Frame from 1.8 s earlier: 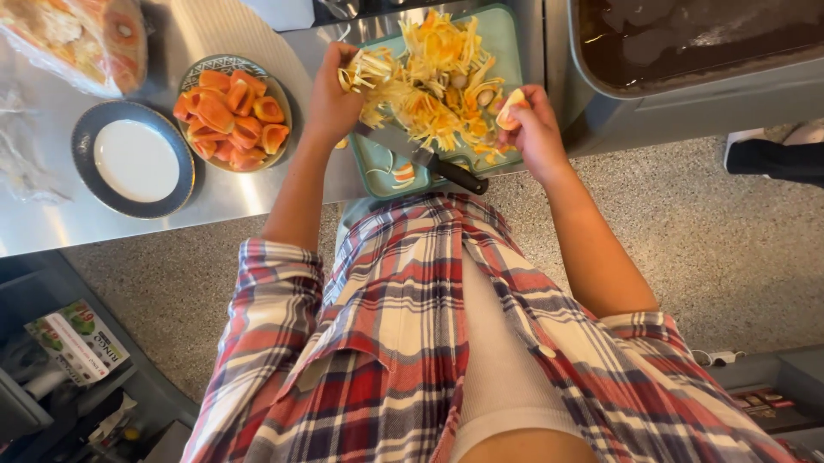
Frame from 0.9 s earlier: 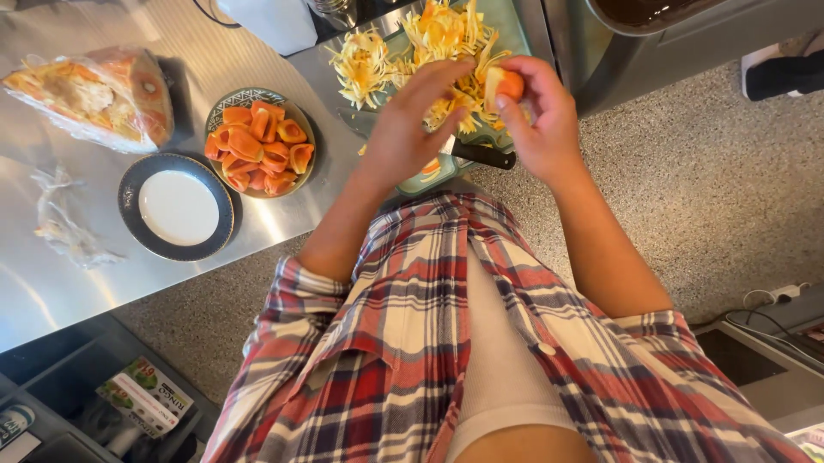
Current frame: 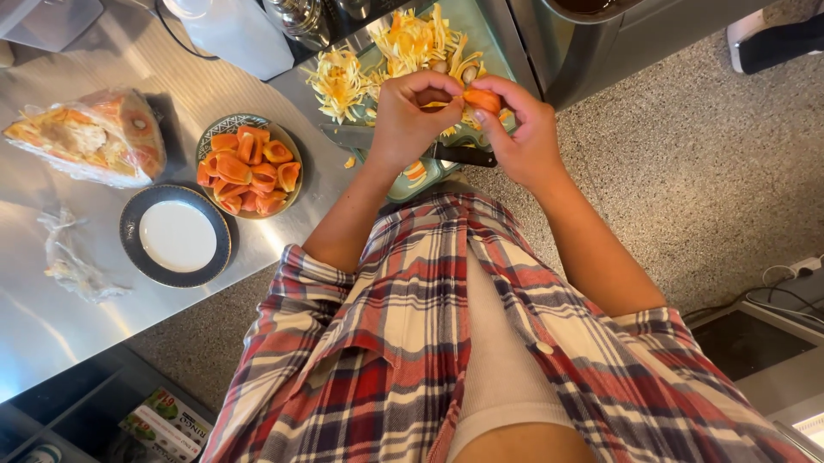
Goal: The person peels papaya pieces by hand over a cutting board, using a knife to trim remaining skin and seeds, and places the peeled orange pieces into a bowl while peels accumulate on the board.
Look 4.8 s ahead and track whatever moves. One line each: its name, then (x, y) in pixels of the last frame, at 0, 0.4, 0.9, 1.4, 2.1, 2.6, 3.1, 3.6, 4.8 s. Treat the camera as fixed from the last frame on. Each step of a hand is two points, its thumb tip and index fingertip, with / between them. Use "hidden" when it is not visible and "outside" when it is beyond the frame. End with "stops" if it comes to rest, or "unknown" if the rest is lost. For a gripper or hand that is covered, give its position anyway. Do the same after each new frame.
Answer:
black-handled kitchen knife: (429, 150) (429, 150) (429, 150) (429, 150) (429, 150) (429, 150) (429, 150) (429, 150) (459, 146)
orange fruit piece: (482, 100) (478, 117) (477, 107) (472, 105) (491, 89) (489, 99) (499, 116) (547, 113) (368, 115)
left hand: (458, 105)/(458, 96) (456, 114)/(455, 107) (456, 106)/(455, 97) (452, 113)/(446, 107) (453, 119)/(450, 113) (480, 124)/(469, 104) (482, 105)/(477, 121) (434, 61)/(433, 55) (348, 113)/(360, 91)
right hand: (478, 114)/(478, 85) (482, 118)/(474, 95) (495, 102)/(479, 82) (464, 120)/(479, 91) (502, 91)/(496, 74) (492, 101)/(491, 82) (487, 118)/(481, 104) (577, 93)/(537, 95) (498, 163)/(496, 144)

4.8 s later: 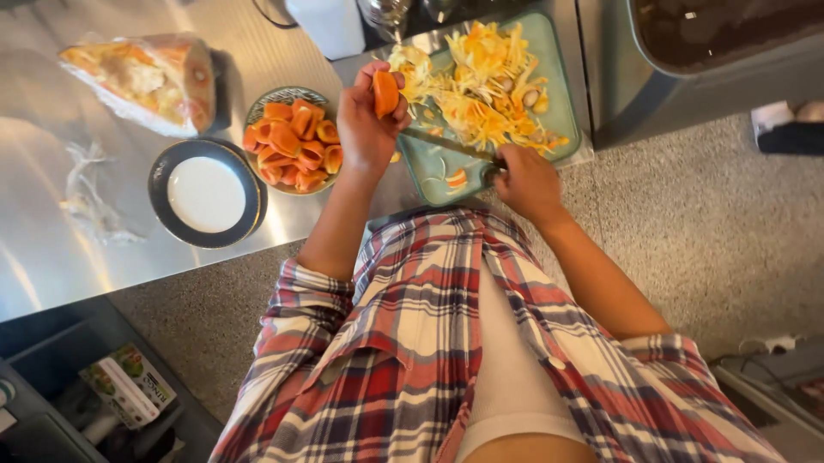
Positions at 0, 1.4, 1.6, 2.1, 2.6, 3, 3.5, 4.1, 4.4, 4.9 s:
black-handled kitchen knife: (466, 149) (402, 5) (400, 34) (449, 65) (421, 141) (409, 123) stops
orange fruit piece: (385, 93) (412, 48) (384, 17) outside (400, 85) (435, 97) (434, 106) (438, 111) stops
left hand: (365, 85)/(383, 67) (412, 39)/(420, 22) (392, 11)/outside outside (395, 85)/(407, 61) (434, 111)/(447, 76) (428, 116)/(445, 67) (431, 127)/(446, 71) (443, 126)/(452, 70) (432, 129)/(457, 70)
right hand: (500, 176)/(502, 156) (430, 94)/(440, 64) (436, 129)/(446, 103) (477, 125)/(487, 106) (463, 169)/(454, 140) (437, 119)/(443, 82) (433, 123)/(450, 74) (439, 125)/(458, 90) (432, 134)/(451, 97) (432, 131)/(454, 94)

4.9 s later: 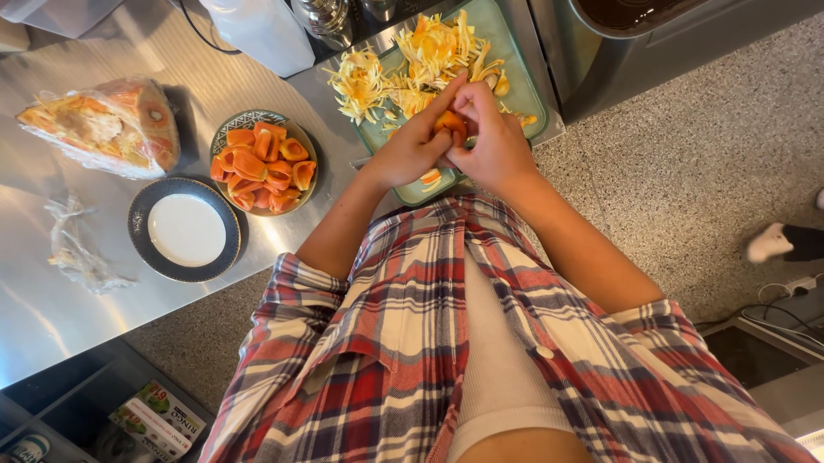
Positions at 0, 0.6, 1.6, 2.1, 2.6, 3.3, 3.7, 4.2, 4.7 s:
orange fruit piece: (451, 126) (450, 121) (471, 125) (511, 132) (531, 137) (356, 131) (270, 88) (218, 81) (223, 92)
brownish fruit seed: hidden hidden hidden hidden hidden (273, 136) (205, 172) (198, 167) (198, 151)
left hand: (446, 138)/(460, 75) (445, 140)/(460, 74) (467, 148)/(472, 118) (492, 128)/(491, 113) (503, 101)/(491, 118) (244, 125)/(268, 118) (173, 169)/(194, 159) (168, 165)/(186, 153) (159, 152)/(185, 137)
right hand: (448, 141)/(465, 102) (456, 126)/(465, 98) (474, 134)/(477, 110) (521, 132)/(533, 112) (530, 128)/(528, 116) (388, 107)/(366, 103) (281, 79)/(278, 66) (242, 80)/(223, 64) (238, 70)/(228, 54)

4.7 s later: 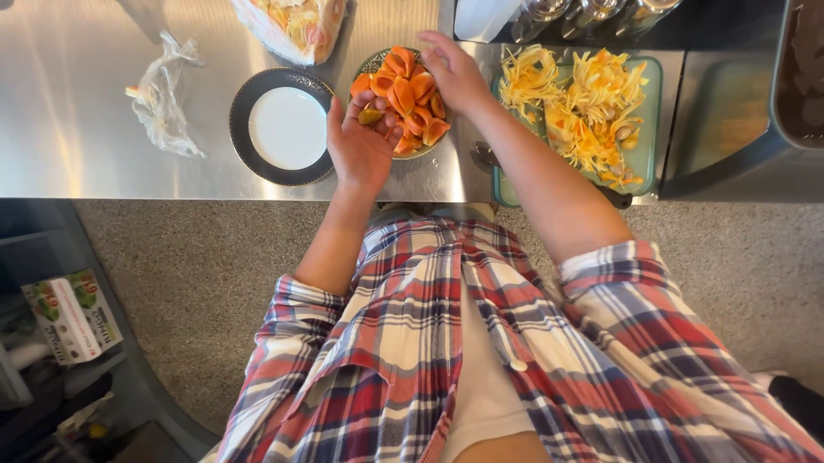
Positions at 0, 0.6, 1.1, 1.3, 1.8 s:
black-handled kitchen knife: (500, 161) (500, 161) (500, 161) (500, 161) (540, 196)
brownish fruit seed: (371, 116) (567, 173) hidden hidden hidden
left hand: (335, 99)/(367, 99) (563, 160)/(580, 159) (548, 173)/(549, 179) (549, 193)/(542, 186) (492, 228)/(489, 228)
right hand: (424, 56)/(418, 36) (578, 163)/(554, 155) (684, 178)/(678, 157) (635, 195)/(647, 180) (597, 225)/(607, 215)

